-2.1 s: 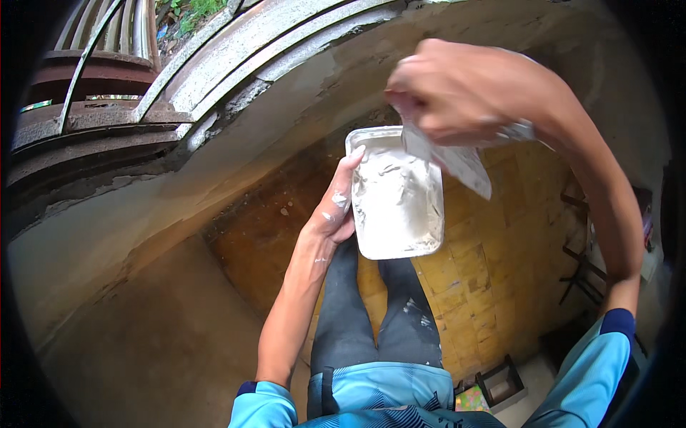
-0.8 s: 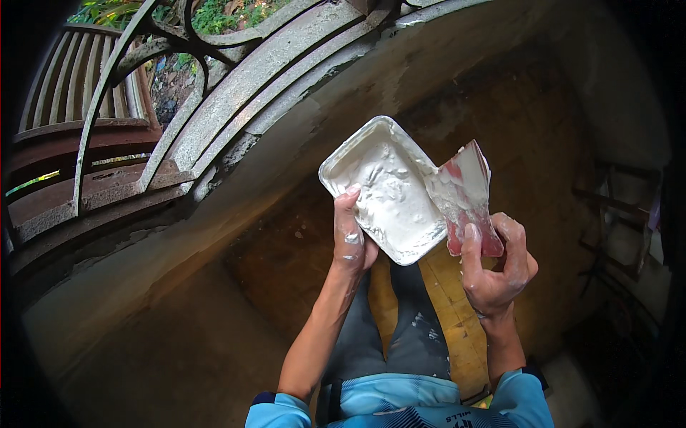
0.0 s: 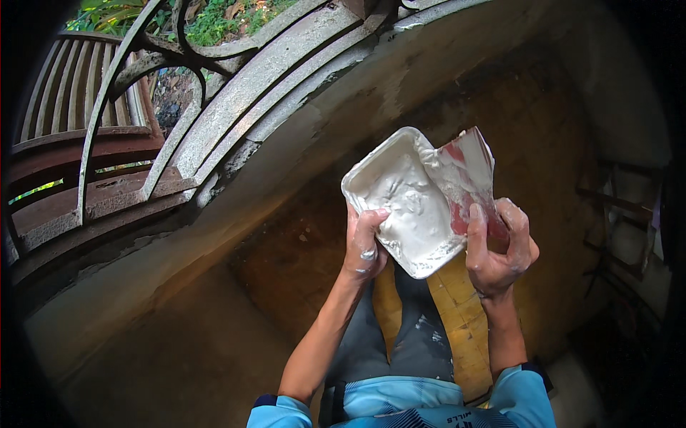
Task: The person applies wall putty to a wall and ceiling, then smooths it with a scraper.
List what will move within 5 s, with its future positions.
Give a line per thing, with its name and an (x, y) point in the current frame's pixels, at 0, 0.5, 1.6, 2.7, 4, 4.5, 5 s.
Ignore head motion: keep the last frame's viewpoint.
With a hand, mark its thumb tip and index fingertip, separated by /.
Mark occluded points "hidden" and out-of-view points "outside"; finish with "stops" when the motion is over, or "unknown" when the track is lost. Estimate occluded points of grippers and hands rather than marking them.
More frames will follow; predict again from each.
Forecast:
white plastic tub of putty: (406, 202) (425, 210) (288, 247) (272, 241) (294, 249) (282, 247) (271, 245)
red putty scraper: (465, 184) (474, 169) (357, 95) (325, 130) (382, 97) (377, 120) (382, 116)
left hand: (383, 214)/(376, 176) (395, 219)/(386, 182) (252, 250)/(270, 222) (237, 243)/(252, 213) (252, 253)/(270, 216) unknown
right hand: (477, 213)/(494, 204) (489, 196)/(505, 185) (347, 119)/(360, 104) (326, 156)/(332, 128) (372, 120)/(385, 98) (358, 144)/(367, 120) (358, 136)/(362, 120)

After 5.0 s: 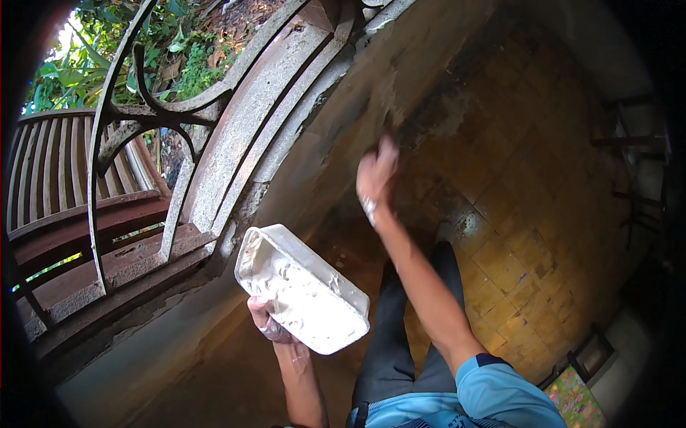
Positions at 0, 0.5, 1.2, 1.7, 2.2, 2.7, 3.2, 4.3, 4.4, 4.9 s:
white plastic tub of putty: (302, 289) (302, 290) (289, 311) (287, 311) (297, 317) (319, 312) (326, 305) (304, 313) stops
red putty scraper: (387, 128) (391, 121) (417, 93) (325, 183) (344, 197) (347, 190) (321, 177) (361, 180) (396, 128) (390, 131)
left hand: (259, 301)/(270, 260) (260, 301)/(272, 264) (247, 322)/(259, 282) (245, 324)/(254, 282) (257, 329)/(264, 290) (272, 328)/(282, 281) (269, 325)/(279, 269) (260, 328)/(270, 286) (259, 326)/(269, 285) (258, 325)/(267, 281)
right hand: (368, 155)/(368, 138) (375, 146)/(379, 121) (422, 115)/(418, 83) (341, 204)/(337, 176) (346, 225)/(347, 191) (356, 213)/(355, 183) (334, 203)/(331, 168) (358, 195)/(365, 166) (381, 138)/(391, 114) (379, 150)/(391, 122)

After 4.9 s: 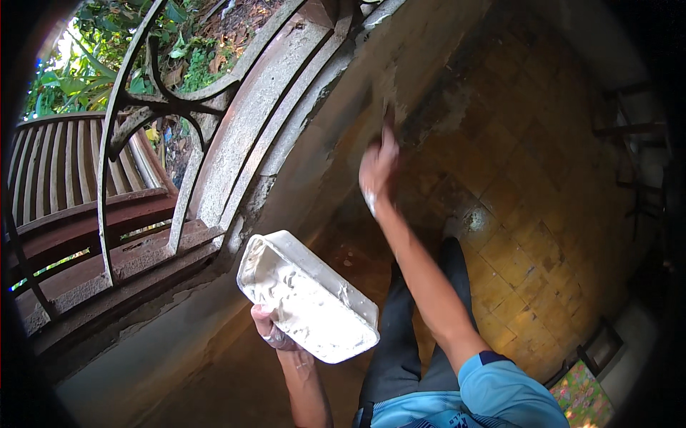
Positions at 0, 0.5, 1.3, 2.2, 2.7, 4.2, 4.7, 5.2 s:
white plastic tub of putty: (308, 296) (334, 286) (484, 257) (464, 249) (437, 251) (345, 231) (311, 242) (295, 267)
red putty scraper: (388, 120) (403, 203) (527, 292) (472, 265) (443, 265) (398, 221) (399, 159) (313, 138)
left hand: (264, 309)/(273, 267) (286, 301)/(300, 258) (425, 257)/(469, 218) (406, 252)/(441, 214) (375, 246)/(418, 216) (276, 231)/(329, 199) (253, 242)/(293, 214) (242, 266)/(269, 238)
right hand: (378, 138)/(388, 111) (415, 208)/(410, 198) (550, 286)/(533, 258) (484, 259)/(485, 258) (456, 257)/(454, 261) (416, 233)/(396, 197) (416, 177)/(406, 151) (317, 163)/(316, 137)

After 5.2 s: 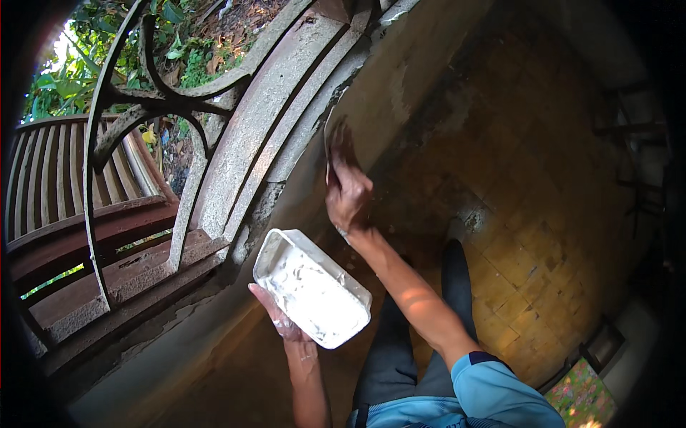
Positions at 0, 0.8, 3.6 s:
white plastic tub of putty: (312, 288) hidden (323, 317)
red putty scraper: (332, 144) (360, 148) (365, 144)
right hand: (336, 172)/(336, 143) (350, 177)/(362, 146) (361, 153)/(365, 139)

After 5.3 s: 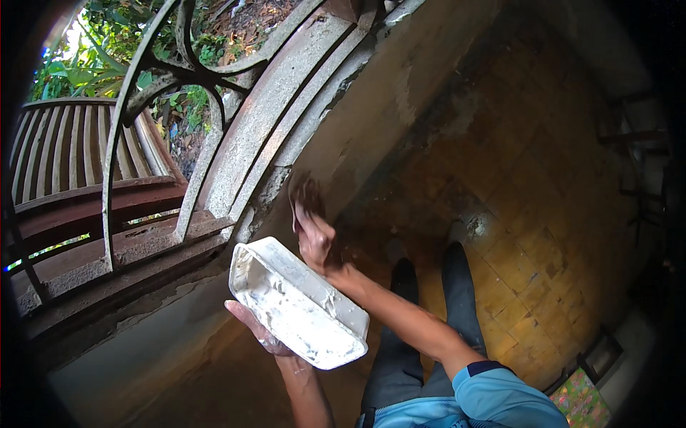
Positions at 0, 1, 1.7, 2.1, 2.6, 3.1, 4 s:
white plastic tub of putty: (299, 303) (360, 278) (389, 236) (388, 245) (376, 265) (400, 275) (546, 235)
red putty scraper: (299, 205) (472, 53) (413, 92) (430, 45) (438, 101) (427, 182) (613, 204)
left hand: (227, 308)/(250, 264) (274, 285)/(301, 235) (306, 240)/(326, 192) (297, 260)/(317, 206) (290, 280)/(311, 224) (300, 285)/(337, 226) (506, 209)/(508, 175)
right hand: (305, 224)/(298, 197) (466, 65)/(461, 79) (417, 100)/(418, 84) (430, 52)/(426, 48) (425, 115)/(429, 95) (441, 195)/(434, 182) (620, 267)/(621, 238)

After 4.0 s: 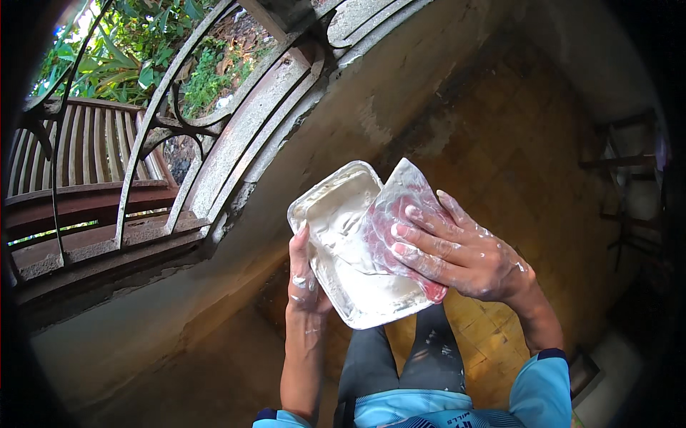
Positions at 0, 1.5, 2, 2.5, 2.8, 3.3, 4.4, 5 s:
white plastic tub of putty: (359, 245) (395, 227) (405, 235) (409, 233) (410, 223) (407, 221) (391, 207) (439, 211)
red putty scraper: (405, 227) (479, 174) (470, 199) (467, 212) (479, 191) (475, 195) (439, 206) (452, 211)
left hand: (300, 224)/(339, 204) (348, 200)/(375, 194) (359, 196)/(386, 195) (362, 196)/(388, 194) (364, 186)/(386, 186) (366, 188)/(384, 188) (338, 181)/(377, 174) (397, 177)/(420, 173)
right hand: (427, 279)/(403, 254) (496, 215)/(486, 180) (489, 234)/(483, 206) (482, 239)/(472, 221) (501, 210)/(493, 193) (504, 181)/(494, 191) (462, 211)/(451, 193) (479, 203)/(463, 190)

